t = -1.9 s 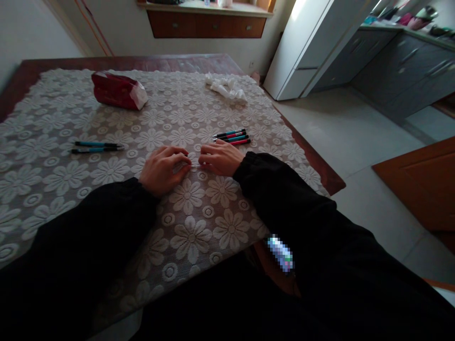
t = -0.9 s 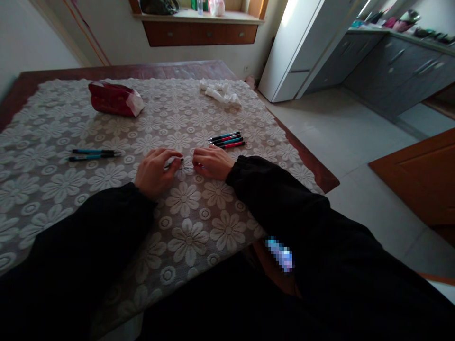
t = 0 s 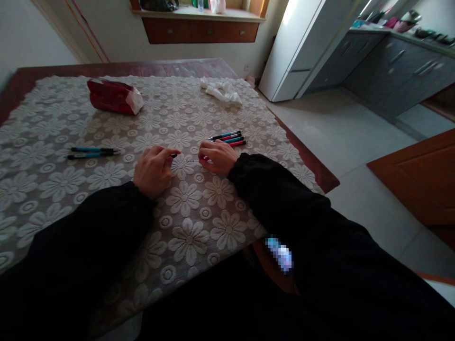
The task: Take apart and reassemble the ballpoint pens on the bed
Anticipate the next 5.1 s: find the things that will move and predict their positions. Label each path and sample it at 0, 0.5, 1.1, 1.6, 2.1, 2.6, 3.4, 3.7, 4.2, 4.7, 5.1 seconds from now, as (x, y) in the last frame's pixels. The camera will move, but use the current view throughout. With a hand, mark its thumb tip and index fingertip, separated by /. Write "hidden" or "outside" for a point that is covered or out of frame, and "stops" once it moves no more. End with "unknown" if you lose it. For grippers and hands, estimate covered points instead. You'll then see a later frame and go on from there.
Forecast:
black grip section of red pen: (174, 155) (179, 160) (185, 166) (186, 169) (184, 168) (179, 166) (181, 164) (181, 165) (179, 164) stops
left hand: (172, 159)/(180, 153) (178, 163)/(186, 160) (188, 170)/(193, 165) (188, 170)/(193, 165) (188, 170)/(193, 165) (181, 165)/(188, 163) (181, 166)/(187, 164) (181, 167)/(188, 164) (181, 166)/(187, 164) (179, 164)/(186, 162) (177, 164)/(185, 162)
right hand: (200, 161)/(200, 161) (199, 161)/(199, 161) (192, 166)/(194, 164) (192, 166)/(197, 164) (193, 166)/(199, 166) (200, 167)/(198, 152) (206, 161)/(205, 161) (204, 162)/(204, 163) (205, 161)/(204, 162) (200, 164)/(200, 153) (208, 166)/(202, 159)

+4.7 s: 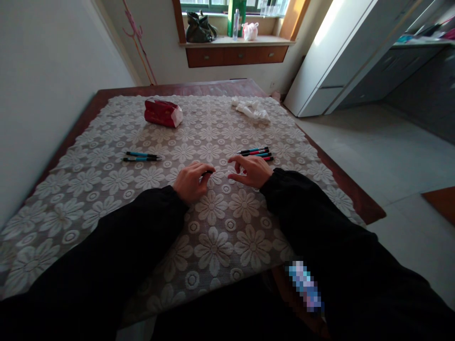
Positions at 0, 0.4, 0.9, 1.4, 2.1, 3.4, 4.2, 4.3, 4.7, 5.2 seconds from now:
red ballpoint pen: (237, 169) (237, 171) (234, 175) (231, 176) (230, 177) (228, 179) (225, 178) (225, 177) (229, 167) (226, 168)
right hand: (228, 176)/(229, 165) (235, 178)/(230, 171) (233, 176)/(231, 177) (229, 179)/(227, 181) (229, 179)/(225, 181) (219, 192)/(226, 184) (225, 185)/(219, 183) (226, 184)/(218, 183) stops

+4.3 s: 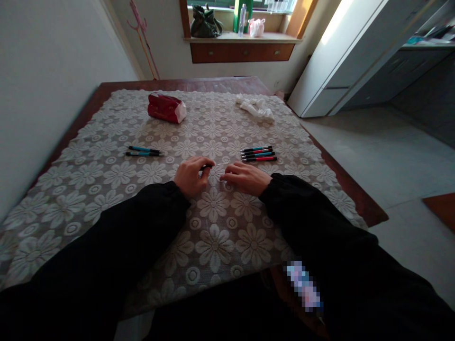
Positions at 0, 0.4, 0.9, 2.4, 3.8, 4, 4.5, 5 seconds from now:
red ballpoint pen: (228, 175) (232, 165) (230, 166) (233, 172) (224, 174) stops
black grip section of red pen: (205, 167) (205, 168) (205, 167) (208, 169) (214, 175) hidden hidden hidden
left hand: (209, 169)/(214, 167) (209, 169)/(214, 167) (209, 168)/(214, 166) (209, 170)/(216, 171) (219, 177)/(221, 175) stops
right hand: (228, 182)/(221, 181) (230, 179)/(225, 179) (231, 182)/(222, 178) (234, 175)/(231, 174) (227, 175)/(227, 175) (227, 173)/(230, 175) stops

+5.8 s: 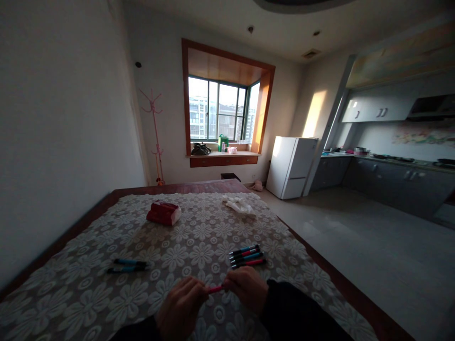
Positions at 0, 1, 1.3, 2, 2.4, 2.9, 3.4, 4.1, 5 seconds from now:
red ballpoint pen: (215, 289) (219, 295) (218, 292) (216, 290) (223, 285) (246, 268) (247, 270) stops
blue ballpoint pen: (126, 270) (126, 270) (126, 270) (126, 270) (126, 270) (126, 270) (138, 268) (212, 287) (211, 300)
left hand: (206, 289)/(208, 298) (207, 294)/(210, 297) (207, 293)/(209, 296) (203, 292)/(208, 291) (205, 292)/(208, 291) (175, 278)/(184, 272) (134, 273)/(139, 267) (212, 289)/(207, 283) (207, 292)/(204, 301)
right hand: (224, 278)/(227, 285) (254, 251)/(266, 258) (259, 244)/(269, 252) (245, 264)/(247, 263) (235, 284)/(235, 283) (257, 265)/(257, 263) (246, 262)/(248, 256) (218, 291)/(217, 286) (218, 301)/(221, 302)

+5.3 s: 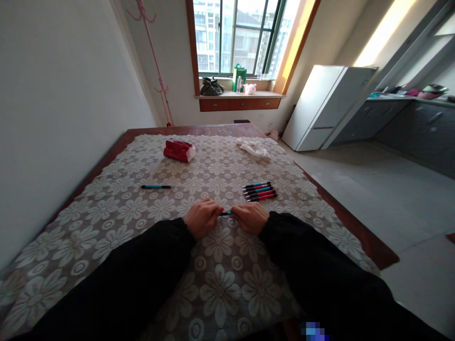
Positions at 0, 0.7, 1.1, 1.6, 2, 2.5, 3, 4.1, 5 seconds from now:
blue ballpoint pen: (227, 213) (229, 213) (231, 211) (230, 207) (235, 207) (241, 207) (245, 207) (240, 208) (239, 210)
black grip section of blue pen: hidden hidden hidden hidden (209, 202) (207, 202) (211, 205) (212, 206) (213, 213)
left hand: (224, 210)/(223, 214) (224, 211)/(222, 211) (224, 211)/(224, 211) (223, 210)/(224, 209) (212, 200)/(215, 202) (211, 199)/(217, 199) (219, 206)/(221, 205) (219, 205)/(221, 206) (218, 216)/(219, 214)
right hand: (231, 216)/(234, 217) (232, 216)/(230, 213) (233, 215)/(231, 212) (235, 213)/(226, 208) (240, 207)/(234, 206) (240, 208)/(237, 209) (247, 209)/(244, 209) (242, 208)/(239, 210) (241, 212)/(239, 212)

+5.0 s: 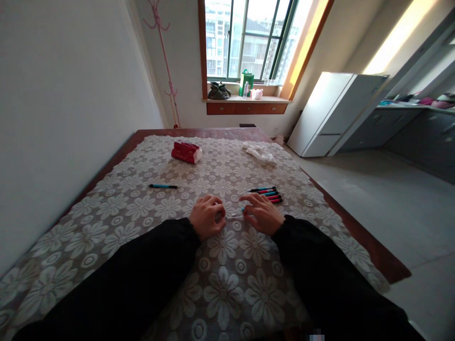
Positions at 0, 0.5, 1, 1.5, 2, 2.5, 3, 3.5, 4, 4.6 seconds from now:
blue ballpoint pen: (245, 212) (243, 212) (244, 212) (244, 212) (248, 210) (244, 210) (240, 212) (237, 215) (237, 217) (244, 201)
thin white ink refill: (233, 217) (231, 214) (233, 213) (234, 214) (232, 212) (230, 210) (228, 208) (229, 217) (229, 219) (231, 202)
left hand: (224, 218)/(224, 216) (221, 211)/(225, 207) (220, 214)/(225, 211) (224, 215)/(229, 213) (220, 209)/(225, 205) (217, 210)/(222, 208) (222, 215)/(223, 209) (232, 220)/(231, 217) (231, 215)/(230, 215) (224, 207)/(227, 205)
right hand: (246, 215)/(244, 215) (242, 215)/(240, 216) (243, 213)/(242, 213) (241, 213)/(239, 214) (245, 209)/(242, 204) (242, 212)/(237, 209) (240, 214)/(231, 210) (234, 217)/(234, 218) (238, 222)/(227, 201) (245, 204)/(243, 200)

